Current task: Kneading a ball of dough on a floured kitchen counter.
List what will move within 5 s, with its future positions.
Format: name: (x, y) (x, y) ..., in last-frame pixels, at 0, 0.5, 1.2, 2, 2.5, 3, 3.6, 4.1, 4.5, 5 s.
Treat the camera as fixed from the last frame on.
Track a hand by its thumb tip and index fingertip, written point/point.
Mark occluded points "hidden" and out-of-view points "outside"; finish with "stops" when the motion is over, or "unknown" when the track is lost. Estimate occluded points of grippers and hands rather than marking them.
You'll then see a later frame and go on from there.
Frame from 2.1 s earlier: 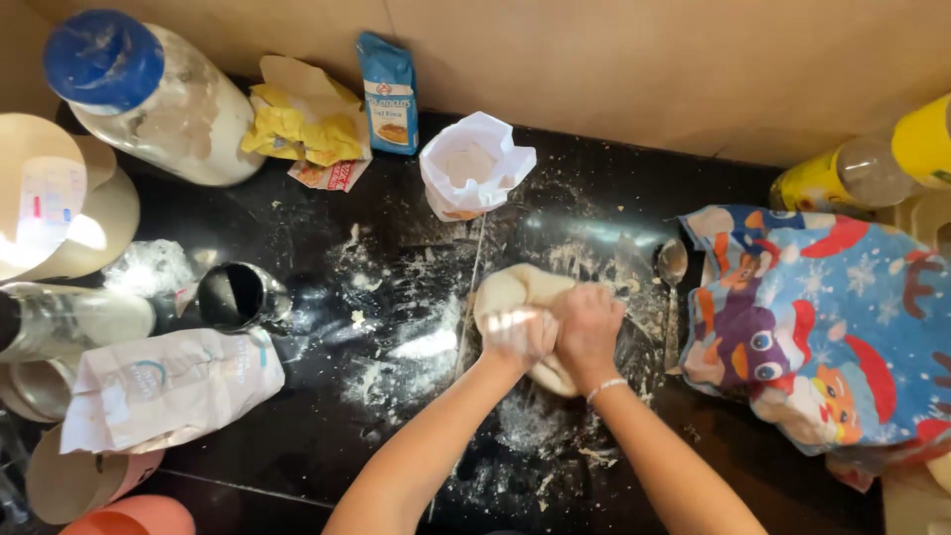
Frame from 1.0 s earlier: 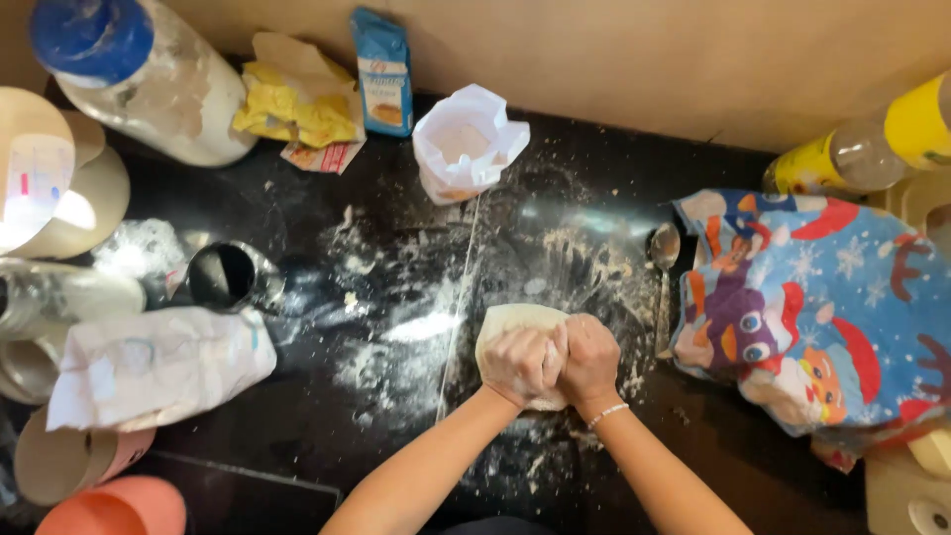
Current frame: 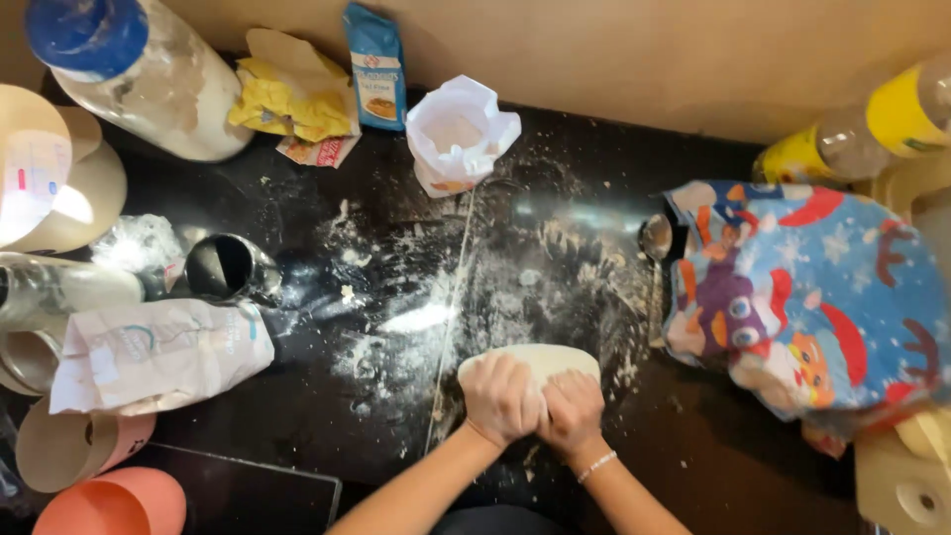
ball of pale dough: (530, 374) (537, 282) (525, 344) (536, 344) (544, 291) (523, 340) (532, 336) (545, 318) (541, 357) (531, 289)
left hand: (529, 380)/(517, 392) (552, 223)/(533, 209) (557, 336)/(541, 349) (546, 331)/(538, 316) (555, 255)/(537, 240) (542, 292)/(536, 311) (544, 343)/(536, 349) (545, 241)/(526, 251) (551, 370)/(541, 338) (560, 217)/(546, 232)
right hand: (543, 398)/(553, 411) (573, 249)/(578, 258) (561, 336)/(554, 315) (553, 341)/(547, 315) (576, 261)/(580, 272) (574, 284)/(553, 277) (549, 335)/(552, 322) (574, 260)/(564, 280) (558, 378)/(556, 356) (565, 262)/(571, 278)

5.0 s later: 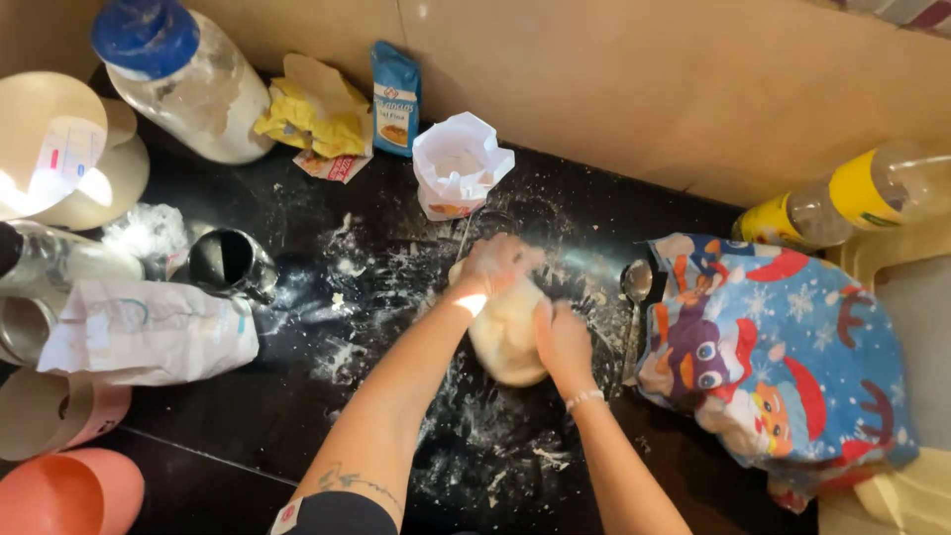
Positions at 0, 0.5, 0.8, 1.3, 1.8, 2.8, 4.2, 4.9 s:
ball of pale dough: (508, 324) (481, 400) (490, 364) (516, 327) (508, 397) (501, 377) (502, 360) (500, 362)
left hand: (541, 259)/(528, 272) (505, 383)/(494, 392) (508, 367)/(506, 381) (520, 246)/(503, 262) (521, 424)/(502, 429) (506, 358)/(492, 350) (532, 295)/(515, 308) (525, 334)/(509, 347)
right hand: (542, 301)/(548, 318) (505, 409)/(489, 382) (509, 370)/(513, 342) (556, 286)/(552, 298) (528, 414)/(523, 391) (519, 369)/(528, 382) (564, 333)/(563, 342) (534, 340)/(529, 313)

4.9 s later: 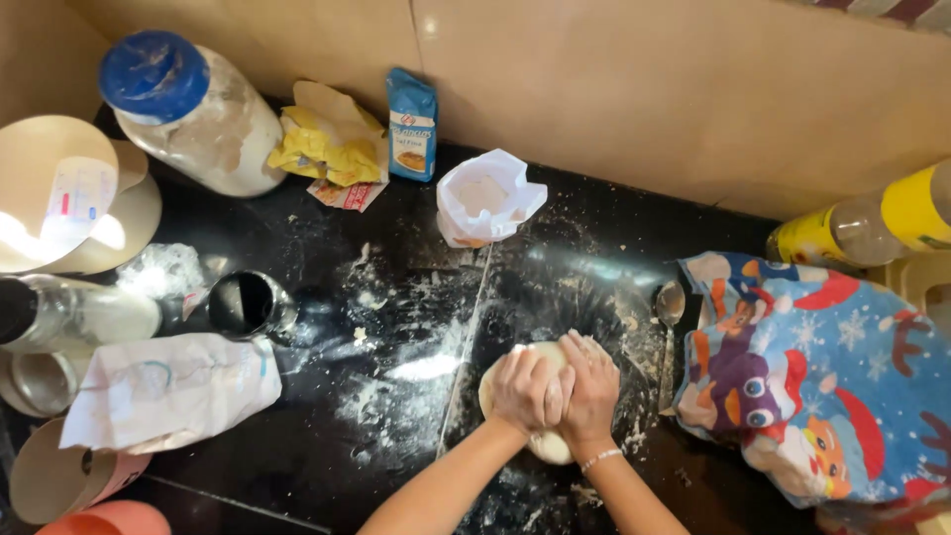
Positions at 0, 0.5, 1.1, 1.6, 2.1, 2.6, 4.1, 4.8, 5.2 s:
ball of pale dough: (538, 394) (549, 337) (537, 422) (553, 332) (527, 364) (537, 418) (548, 413) (554, 340) (554, 439)
left hand: (566, 367)/(548, 379) (574, 279)/(554, 272) (558, 455)/(553, 412) (563, 296)/(558, 290) (555, 299)/(530, 307) (556, 446)/(534, 457) (569, 432)/(550, 443) (589, 270)/(562, 279) (594, 441)/(580, 450)
right hand: (571, 367)/(564, 339) (579, 279)/(571, 283) (563, 452)/(560, 413) (595, 294)/(591, 307) (554, 380)/(556, 379) (558, 445)/(552, 404) (571, 431)/(567, 394) (581, 305)/(581, 317) (596, 435)/(574, 408)

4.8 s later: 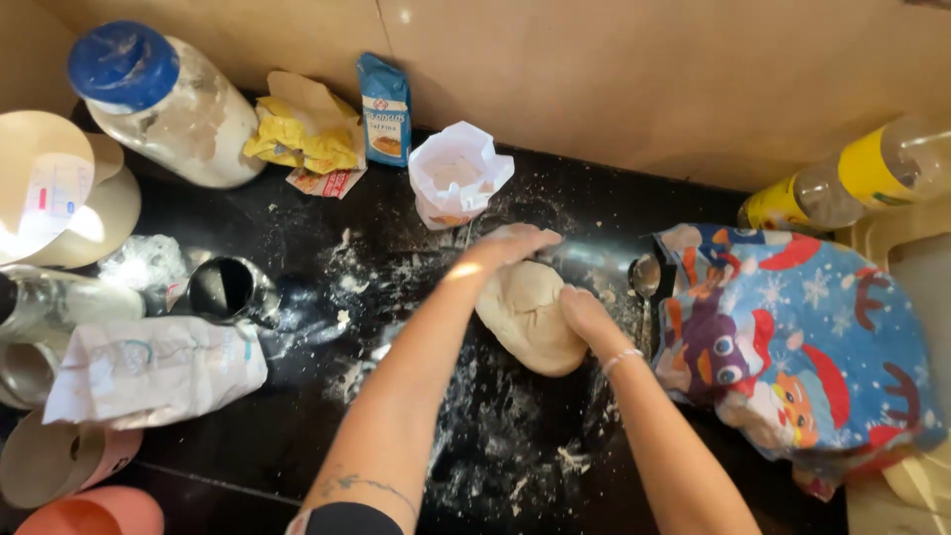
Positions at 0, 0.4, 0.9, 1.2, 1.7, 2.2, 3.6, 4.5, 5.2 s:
ball of pale dough: (532, 315) (528, 402) (524, 335) (538, 293) (540, 367) (492, 399) (484, 378) (478, 371) (389, 387)
left hand: (558, 239)/(536, 252) (565, 400)/(552, 411) (546, 327)/(533, 309) (552, 228)/(539, 217) (535, 396)/(496, 335) (443, 357)/(498, 345) (526, 397)/(503, 362) (507, 411)/(492, 366) (377, 404)/(353, 381)
right hand: (559, 282)/(562, 294) (569, 398)/(548, 374) (557, 322)/(554, 298) (567, 241)/(570, 234) (613, 357)/(607, 334) (477, 468)/(472, 455) (452, 191)/(461, 171) (484, 163)/(486, 165) (581, 355)/(579, 358)

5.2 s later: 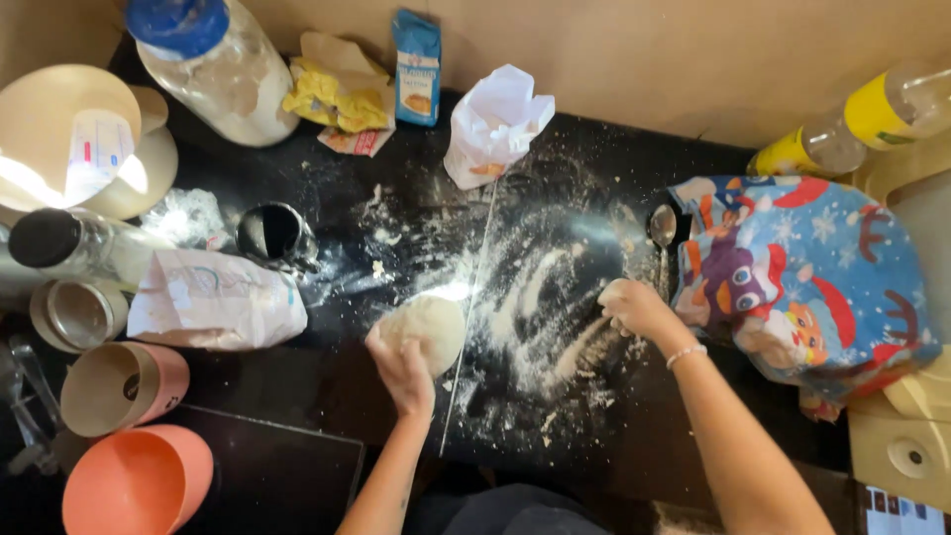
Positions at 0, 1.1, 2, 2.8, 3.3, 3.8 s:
ball of pale dough: (423, 333) (520, 258) (531, 301) (541, 317) (538, 312) (528, 310)
left hand: (414, 346)/(388, 329) (567, 242)/(547, 217) (527, 318)/(504, 287) (523, 354)/(539, 337) (558, 384)/(559, 345) (564, 413)/(571, 351)
right hand: (601, 303)/(598, 309) (597, 317)/(592, 313) (540, 321)/(531, 298) (573, 336)/(565, 332) (551, 256)/(558, 255) (520, 275)/(537, 282)

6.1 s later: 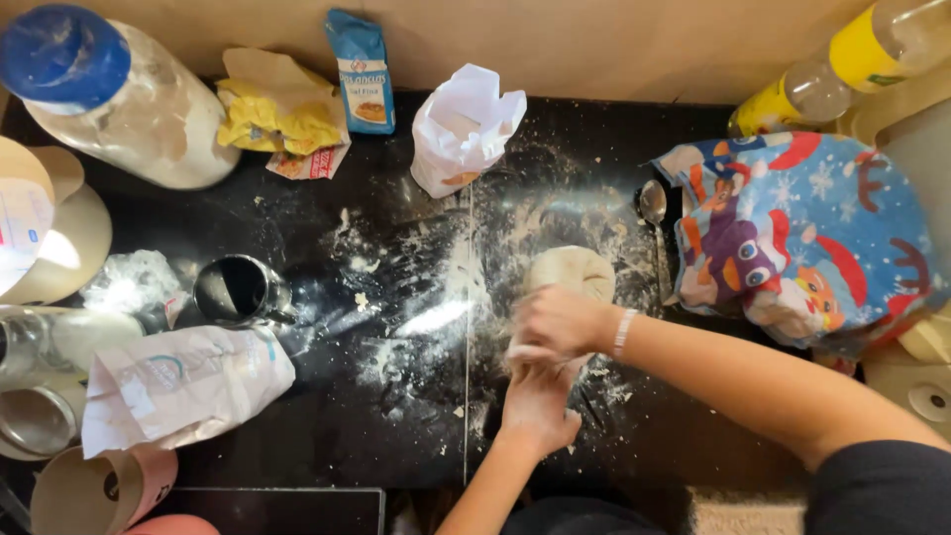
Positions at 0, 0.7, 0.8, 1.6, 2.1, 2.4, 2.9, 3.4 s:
ball of pale dough: (568, 302) (547, 289) (553, 303) (548, 278) (558, 318) (546, 281) (558, 335) (541, 282)
left hand: (573, 413)/(579, 353) (573, 415)/(573, 349) (573, 412)/(571, 347) (572, 411)/(572, 342) (575, 431)/(566, 361) (567, 413)/(572, 341) (575, 418)/(570, 353) (568, 410)/(569, 333)
right hand: (513, 354)/(548, 345) (478, 225)/(510, 226) (494, 263)/(530, 283) (494, 183)/(517, 199) (535, 315)/(553, 336) (504, 198)/(517, 212) (529, 333)/(551, 353) (499, 184)/(513, 207)

